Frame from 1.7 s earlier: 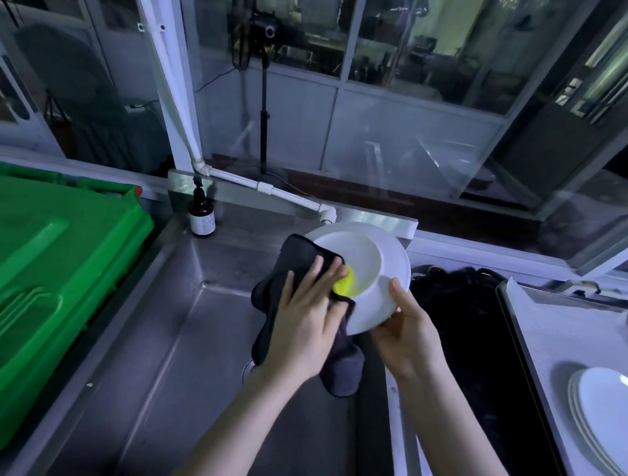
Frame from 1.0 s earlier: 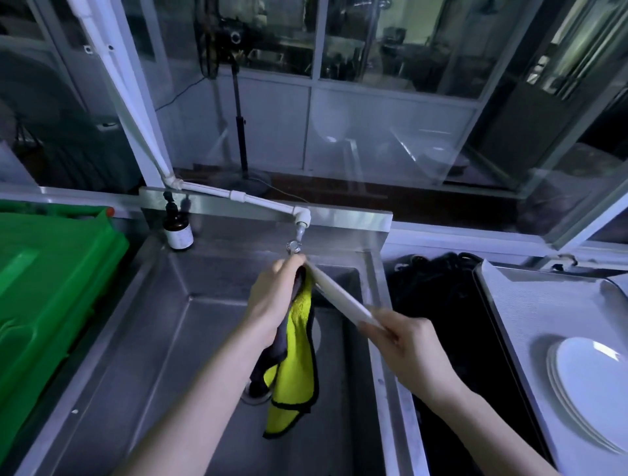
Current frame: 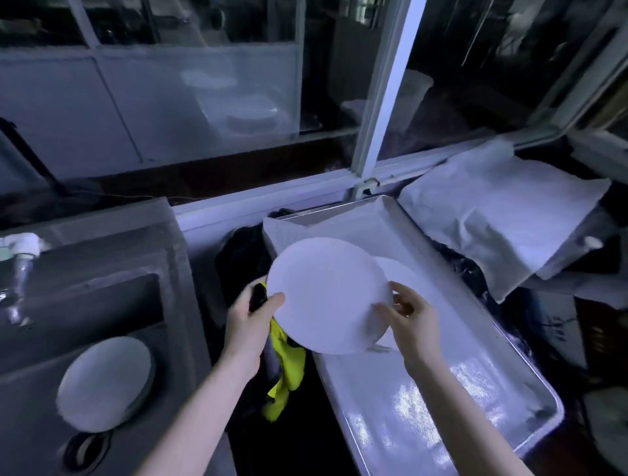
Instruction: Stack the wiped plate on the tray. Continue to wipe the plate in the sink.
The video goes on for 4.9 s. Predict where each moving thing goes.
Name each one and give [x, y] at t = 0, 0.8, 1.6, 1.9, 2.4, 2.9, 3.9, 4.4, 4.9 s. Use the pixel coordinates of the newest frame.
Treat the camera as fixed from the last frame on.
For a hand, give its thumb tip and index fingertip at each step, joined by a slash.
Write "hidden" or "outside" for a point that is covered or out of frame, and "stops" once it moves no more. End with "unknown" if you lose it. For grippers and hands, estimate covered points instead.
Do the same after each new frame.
black and yellow cloth: [278, 358] [332, 342] [296, 347] [171, 350] outside outside [42, 418] [78, 410] [68, 412]
white plate: [330, 295] [381, 304] [378, 289] stops
white plate: [104, 383] [104, 383] [104, 383] [104, 383] [104, 383] [104, 383] [104, 383] [104, 383] [79, 369]
left hand: [283, 295]/[279, 279] [353, 304]/[358, 284] [304, 289]/[304, 271] [144, 294]/[133, 273] outside outside [35, 393]/[42, 372] [69, 390]/[73, 370] [58, 396]/[65, 379]
right hand: [379, 310]/[380, 291] [422, 308]/[428, 290] [327, 320]/[326, 301] [176, 405]/[185, 358] outside outside [104, 375]/[108, 353] [125, 380]/[135, 354] [120, 366]/[144, 343]

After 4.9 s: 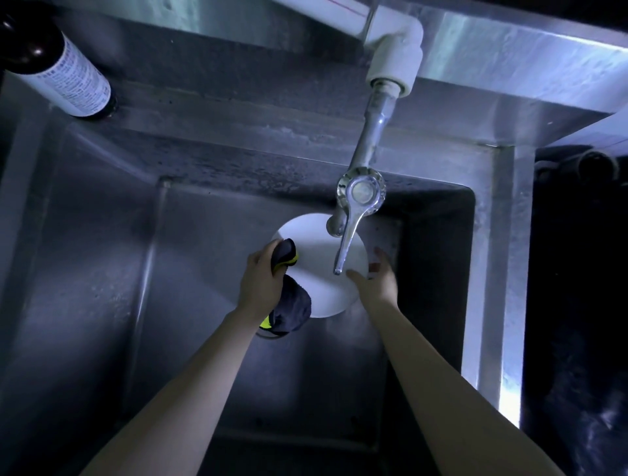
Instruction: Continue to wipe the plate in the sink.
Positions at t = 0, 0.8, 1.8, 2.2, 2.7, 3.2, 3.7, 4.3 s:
black and yellow cloth: [286, 292] [153, 379] outside outside outside outside outside outside
white plate: [319, 265] [334, 377] outside outside outside outside hidden outside
left hand: [279, 268]/[284, 247] [157, 401]/[81, 332] outside outside outside outside/[329, 420] outside outside
right hand: [347, 272]/[370, 250] [406, 360]/[387, 363] outside outside outside outside outside outside

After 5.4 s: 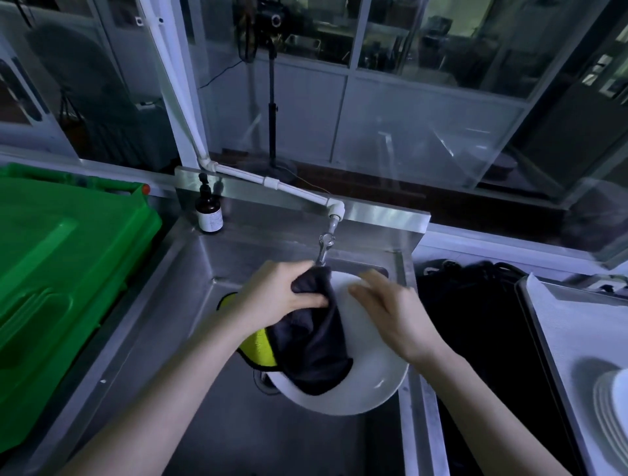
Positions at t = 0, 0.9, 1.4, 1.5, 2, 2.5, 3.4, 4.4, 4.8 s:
black and yellow cloth: [297, 334] [305, 316] [307, 329] [305, 334] [300, 346] [301, 320] [292, 330] [300, 343] [287, 334]
white plate: [339, 345] [333, 288] [339, 307] [339, 319] [342, 358] [330, 287] [338, 316] [340, 349] [328, 311]
left hand: [329, 301]/[306, 288] [280, 269]/[280, 274] [287, 278]/[285, 285] [302, 281]/[291, 281] [326, 308]/[303, 303] [278, 263]/[275, 274] [290, 275]/[283, 272] [314, 294]/[319, 260] [279, 281]/[272, 251]
right hand: [351, 287]/[365, 301] [383, 279]/[384, 285] [386, 263]/[389, 296] [370, 270]/[385, 301] [342, 292]/[369, 311] [372, 267]/[371, 272] [373, 261]/[387, 294] [347, 277]/[362, 296] [369, 276]/[367, 288]

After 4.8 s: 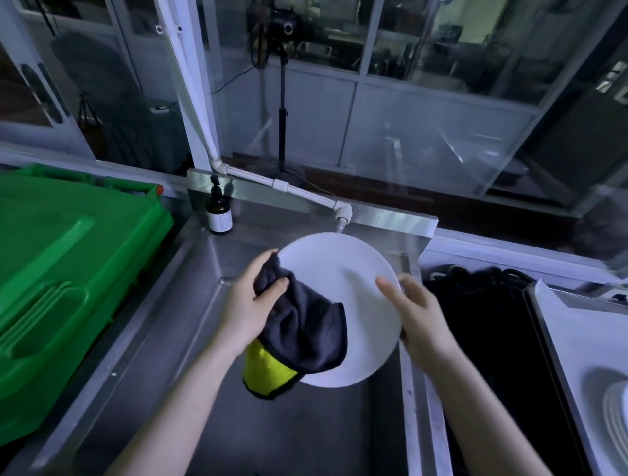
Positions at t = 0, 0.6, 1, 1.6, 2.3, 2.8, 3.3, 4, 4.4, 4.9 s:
black and yellow cloth: [292, 332] [301, 338] [296, 340] [285, 310] [271, 292] [302, 249] [324, 263] [293, 276] [305, 291] [289, 257]
white plate: [334, 309] [329, 311] [342, 342] [311, 277] [336, 303] [328, 315] [336, 322] [348, 296] [375, 272] [344, 295]
left hand: [286, 280]/[279, 250] [280, 291]/[274, 279] [305, 290]/[309, 265] [264, 273]/[265, 267] [231, 255]/[243, 247] [336, 287]/[344, 248] [357, 300]/[370, 263] [304, 277]/[306, 243] [324, 297]/[322, 260] [327, 262]/[337, 229]
right hand: [374, 276]/[373, 288] [370, 285]/[363, 301] [355, 274]/[362, 297] [352, 334]/[354, 291] [342, 320]/[357, 332] [338, 304]/[334, 306] [351, 294]/[347, 303] [380, 312]/[373, 299] [407, 288]/[395, 272] [383, 295]/[366, 287]

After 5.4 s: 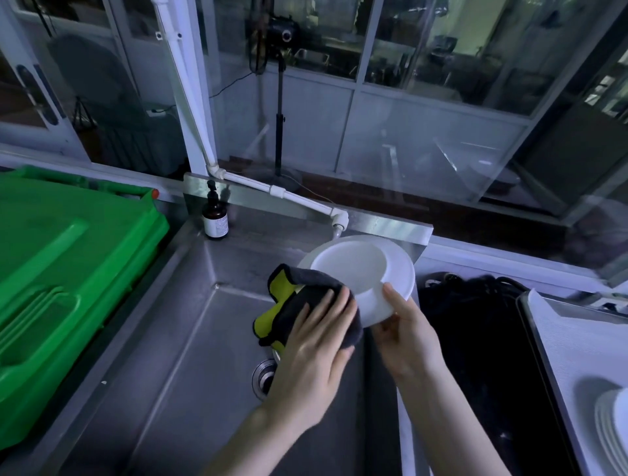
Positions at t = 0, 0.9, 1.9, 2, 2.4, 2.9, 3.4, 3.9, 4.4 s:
black and yellow cloth: [302, 309] [299, 330] [288, 327] [307, 277] [285, 344] [298, 342] [359, 388] [514, 430] outside
white plate: [355, 281] [347, 296] [346, 304] [352, 298] [344, 306] [350, 314] [436, 317] [519, 361] [591, 412]
left hand: [347, 341]/[353, 300] [332, 298]/[333, 264] [324, 287]/[328, 255] [329, 309]/[335, 273] [320, 293]/[322, 263] [338, 295]/[338, 263] [379, 309]/[394, 284] [544, 356]/[551, 349] outside
right hand: [382, 288]/[372, 278] [371, 307]/[361, 294] [380, 309]/[365, 296] [386, 303]/[370, 291] [377, 313]/[362, 301] [387, 328]/[372, 317] [478, 346]/[475, 337] [626, 441]/[584, 402] outside

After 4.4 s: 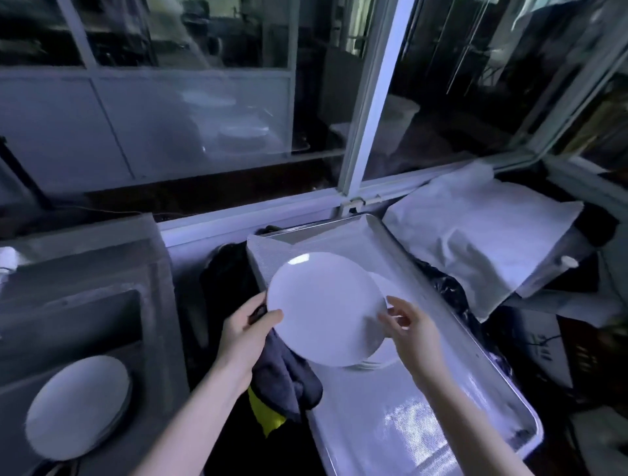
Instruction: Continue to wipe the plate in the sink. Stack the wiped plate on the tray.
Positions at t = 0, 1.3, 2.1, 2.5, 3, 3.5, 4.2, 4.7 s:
black and yellow cloth: [282, 378] [311, 382] [192, 373] outside outside [22, 439] [25, 444] outside
white plate: [327, 309] [355, 328] [375, 310] [375, 310] hidden hidden hidden hidden
white plate: [77, 406] [77, 406] [77, 406] [77, 406] [77, 406] [77, 406] [75, 402] [40, 410]
left hand: [281, 315]/[281, 293] [327, 326]/[332, 297] [174, 331]/[171, 309] outside outside [27, 425]/outside [25, 432]/outside outside
right hand: [381, 317]/[384, 301] [411, 322]/[411, 308] [195, 400]/[195, 342] outside [39, 407]/[45, 396] [102, 389]/[123, 369] [112, 387]/[106, 381] [77, 396]/[67, 389]

